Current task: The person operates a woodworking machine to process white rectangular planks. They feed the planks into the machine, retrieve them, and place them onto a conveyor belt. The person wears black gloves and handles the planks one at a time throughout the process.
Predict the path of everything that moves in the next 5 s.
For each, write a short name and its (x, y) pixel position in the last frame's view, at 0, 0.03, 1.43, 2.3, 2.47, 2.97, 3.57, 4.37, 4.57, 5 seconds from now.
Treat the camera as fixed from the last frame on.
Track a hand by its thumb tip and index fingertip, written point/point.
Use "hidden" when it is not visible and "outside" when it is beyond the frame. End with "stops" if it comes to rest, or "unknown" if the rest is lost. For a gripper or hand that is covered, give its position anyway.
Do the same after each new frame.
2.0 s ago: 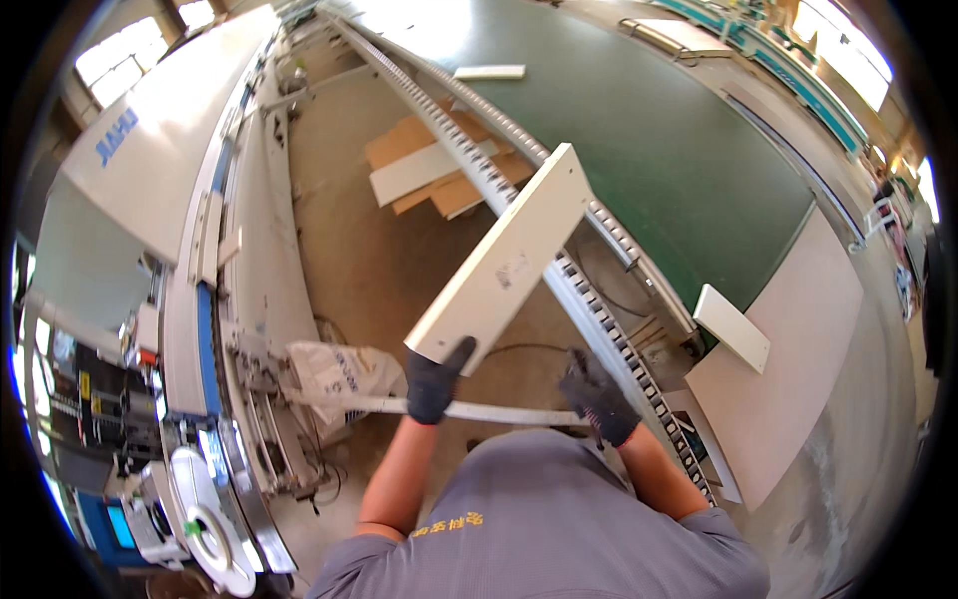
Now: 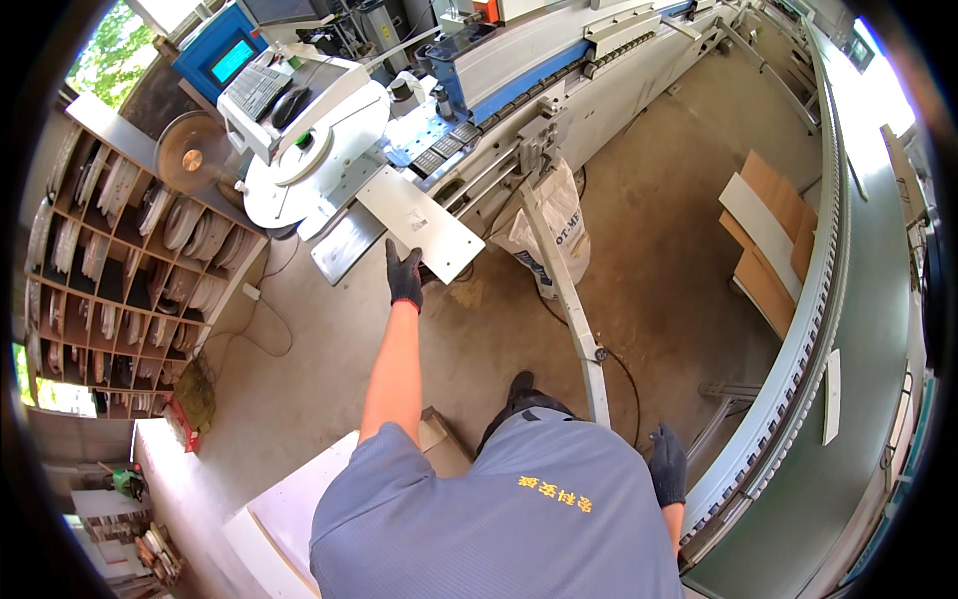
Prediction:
wide white plank: (421, 223) (418, 219) (808, 207) stops
wide white plank: (832, 395) (832, 395) (771, 516) (770, 545) (761, 524) (692, 466) (659, 468) (655, 454) outside (402, 339)
left hand: (419, 253)/(393, 240) (419, 247)/(394, 231) (506, 364)/(507, 357) (700, 501)/(747, 468) (725, 530)/(776, 508) (668, 456)/(685, 432) (647, 473)/(659, 456) (526, 317)/(516, 298) (372, 319)/(368, 304) (408, 297)/(417, 286)
right hand: (655, 441)/(660, 428) (656, 440)/(660, 428) (741, 509)/(766, 494) (760, 543)/(798, 564) (734, 527)/(790, 531) (693, 474)/(720, 444) (672, 479)/(703, 454) (677, 452)/(682, 422) (666, 449)/(669, 424) (652, 436)/(658, 412)

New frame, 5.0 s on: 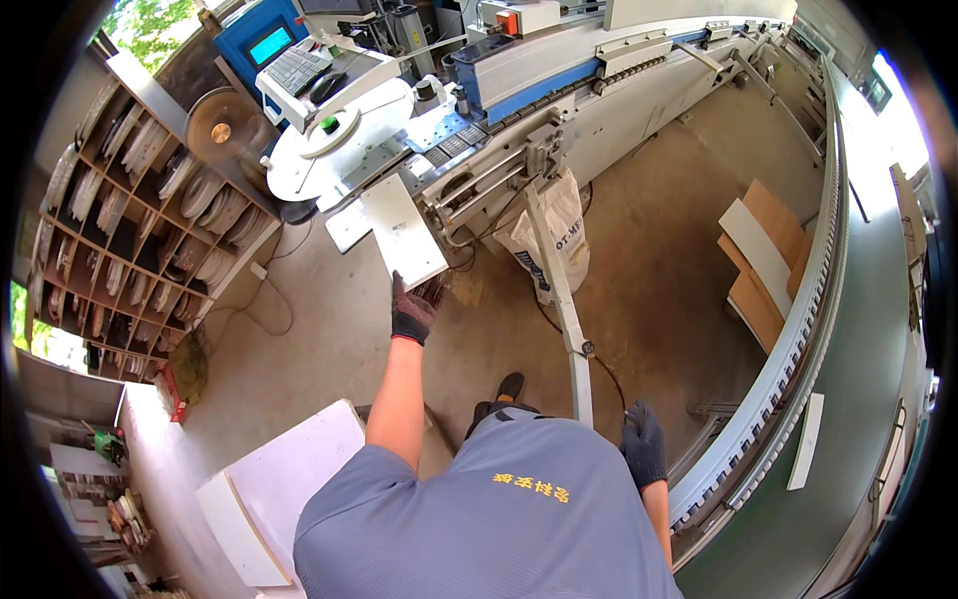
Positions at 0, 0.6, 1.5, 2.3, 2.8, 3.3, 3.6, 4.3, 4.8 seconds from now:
wide white plank: (403, 231) (459, 138) (776, 187) stops
wide white plank: (805, 440) (805, 440) (745, 552) (755, 586) (747, 470) (649, 408) (633, 418) (508, 272) (401, 224)
left hand: (412, 272)/(420, 265) (458, 199)/(425, 187) (511, 220)/(505, 218) (609, 417)/(623, 396) (712, 463)/(746, 449) (631, 405)/(642, 384) (619, 422)/(629, 401) (391, 259)/(378, 239) (405, 275)/(412, 268)
right hand: (632, 425)/(639, 403) (628, 420)/(640, 408) (704, 542)/(718, 540) (732, 578)/(756, 586) (708, 475)/(746, 472) (658, 427)/(685, 396) (649, 433)/(668, 406) (641, 439)/(642, 414) (633, 422)/(638, 398)

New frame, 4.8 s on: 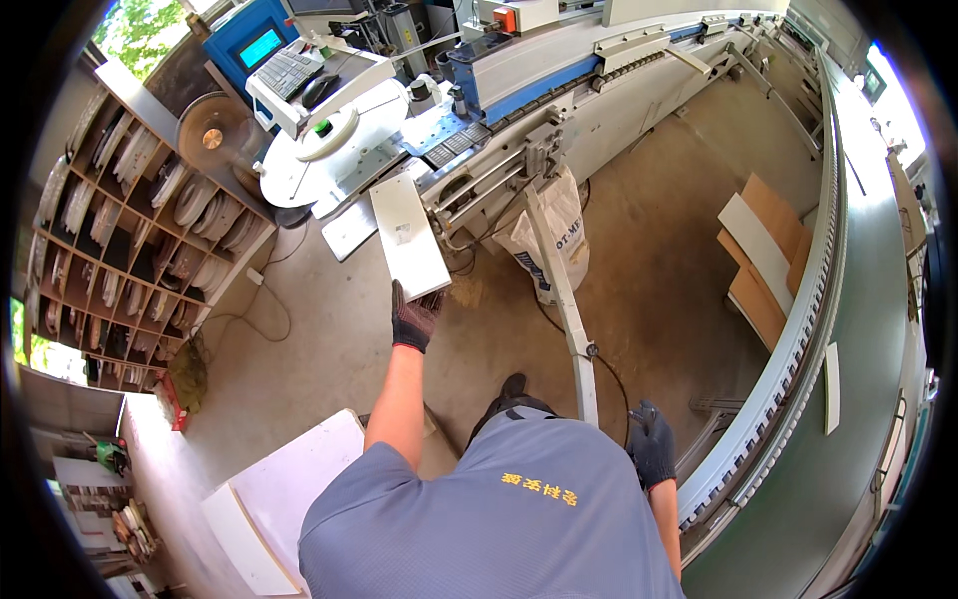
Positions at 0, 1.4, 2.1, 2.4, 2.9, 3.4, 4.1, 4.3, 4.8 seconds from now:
wide white plank: (409, 237) (781, 183) stops
wide white plank: (831, 386) (831, 386) (742, 556) (729, 575) (806, 578) (702, 436) (657, 450) (659, 454) (557, 330)
left hand: (408, 280)/(414, 272) (503, 187)/(505, 201) (469, 388)/(464, 386) (492, 394)/(495, 387) (723, 516)/(766, 493) (664, 424)/(679, 403) (623, 437)/(633, 418) (626, 438)/(636, 420) (492, 269)/(482, 249)
right hand: (641, 427)/(645, 403) (720, 516)/(734, 516) (705, 520)/(742, 496) (702, 536)/(741, 522) (758, 554)/(807, 571) (694, 447)/(733, 421) (651, 440)/(666, 414) (651, 444)/(665, 418) (654, 438)/(654, 408)

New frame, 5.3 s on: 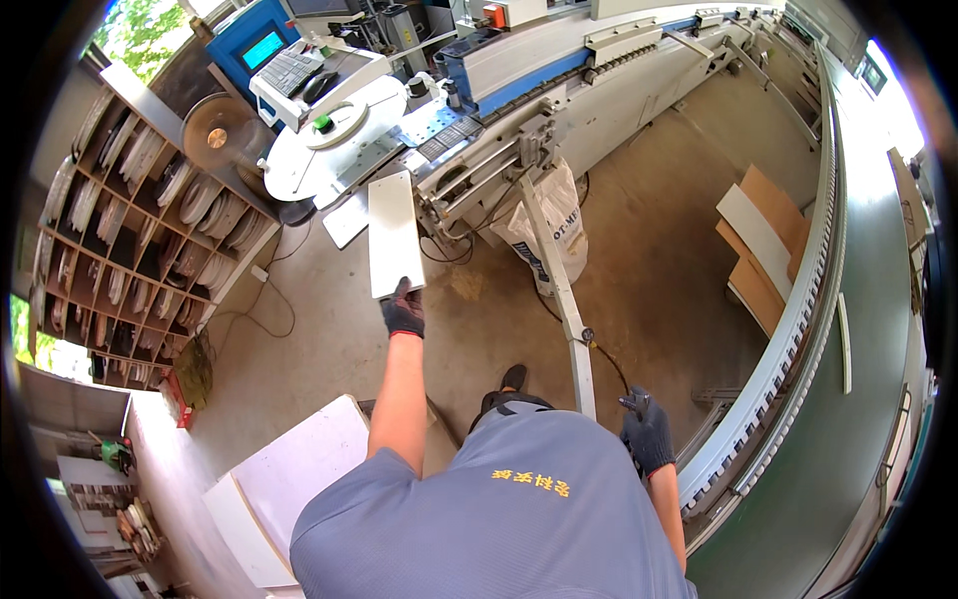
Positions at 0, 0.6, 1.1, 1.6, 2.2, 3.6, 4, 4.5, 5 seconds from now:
wide white plank: (394, 234) (446, 177) (510, 154) (673, 61) stops
wide white plank: outside outside outside outside outside (663, 438) (635, 399) (392, 229) (408, 193)
left hand: (402, 279)/(392, 273) (444, 192)/(420, 180) (491, 153)/(486, 149) (503, 184)/(501, 200) (553, 353)/(552, 345) (625, 431)/(635, 408) (619, 401)/(628, 376) (355, 284)/(342, 273) (414, 241)/(390, 234)
right hand: (632, 414)/(634, 391) (633, 404)/(640, 387) (637, 425)/(648, 417) (621, 597)/outside (610, 598)/(650, 596) (655, 440)/(679, 416) (651, 419)/(663, 387) (641, 431)/(646, 411) (638, 420)/(646, 401)

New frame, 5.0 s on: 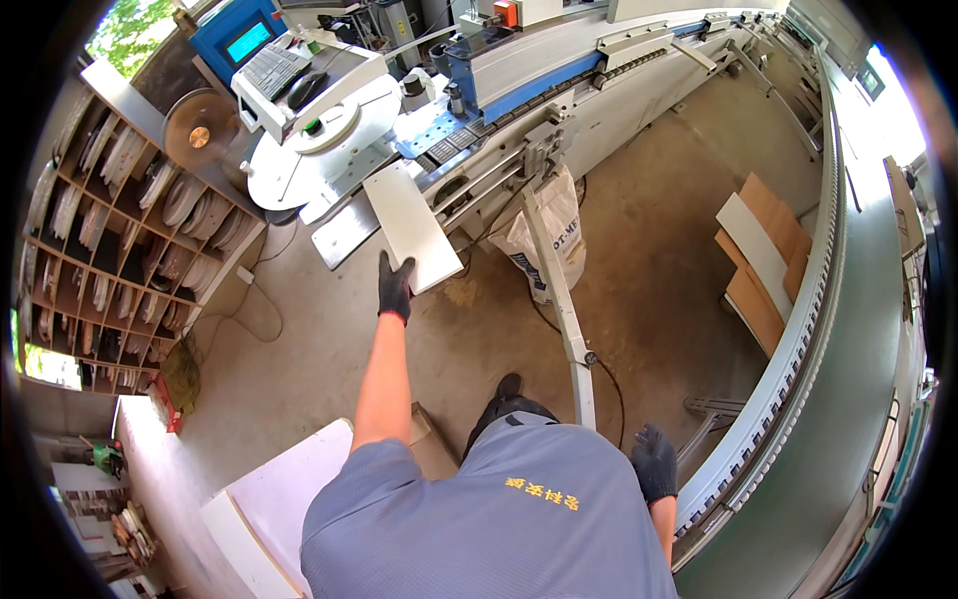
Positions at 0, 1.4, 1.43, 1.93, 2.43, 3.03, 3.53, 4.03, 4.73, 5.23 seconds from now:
wide white plank: (412, 226) (692, 228) (692, 228) (692, 228) (692, 228) (692, 228) (692, 228) (692, 228) hidden hidden
narrow white plank with holes: hidden outside outside outside (703, 538) (611, 424) (606, 453) (641, 424) (626, 445) (582, 386)
left hand: (412, 259)/(384, 249) (508, 261)/(508, 269) (511, 273)/(511, 280) (544, 380)/(544, 370) (714, 541)/(753, 539) (670, 486)/(697, 475) (665, 503)/(693, 494) (702, 471)/(745, 357) (683, 387)/(715, 315) (621, 430)/(621, 399)
right hand: (640, 448)/(648, 428) outside/(637, 598) outside (630, 598)/(644, 594) outside (661, 488)/(698, 465) (653, 502)/(683, 480) (645, 528)/(702, 511) (628, 544)/(686, 514) (642, 465)/(674, 433)

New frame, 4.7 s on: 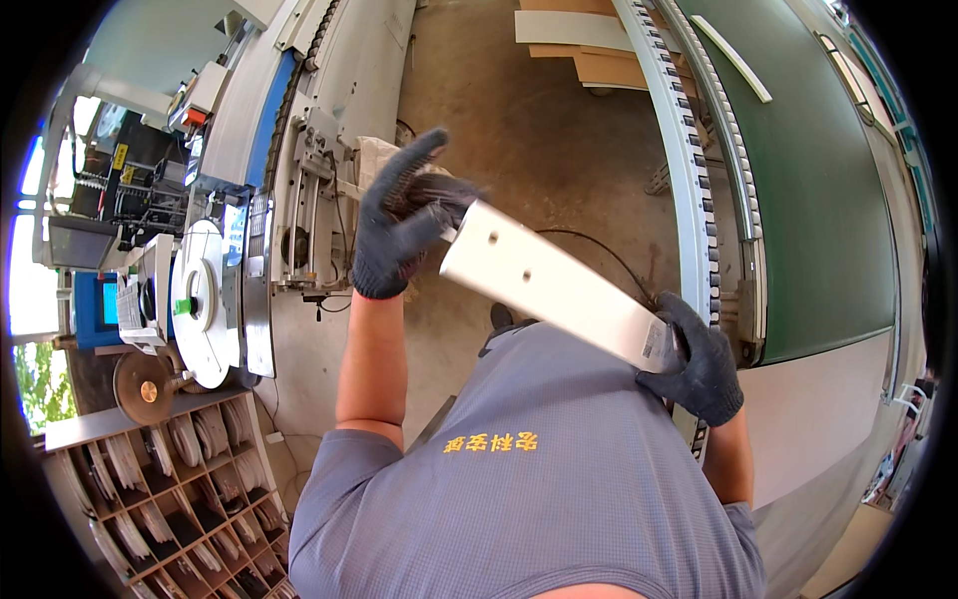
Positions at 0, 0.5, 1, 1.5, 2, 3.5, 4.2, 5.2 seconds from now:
narrow white plank with holes: (557, 288) (485, 277) (331, 310) (341, 240) (345, 186) (396, 20) (396, 20) hidden
narrow white plank with holes: (733, 57) (733, 57) (733, 57) (733, 57) (733, 57) (835, 303) (571, 269) (569, 276)
left hand: (441, 216)/(426, 130) (524, 283)/(505, 259) (304, 307)/(304, 314) (287, 241)/(269, 257) (295, 184)/(276, 195) (749, 275)/(761, 211) (601, 282)/(602, 245) (597, 287)/(594, 249)
right hand: (643, 373)/(669, 296) (583, 291)/(574, 238) (638, 262)/(635, 235) (596, 292)/(604, 267) (613, 319)/(623, 301) (782, 301)/(816, 260) (606, 293)/(612, 238) (592, 291)/(595, 222)

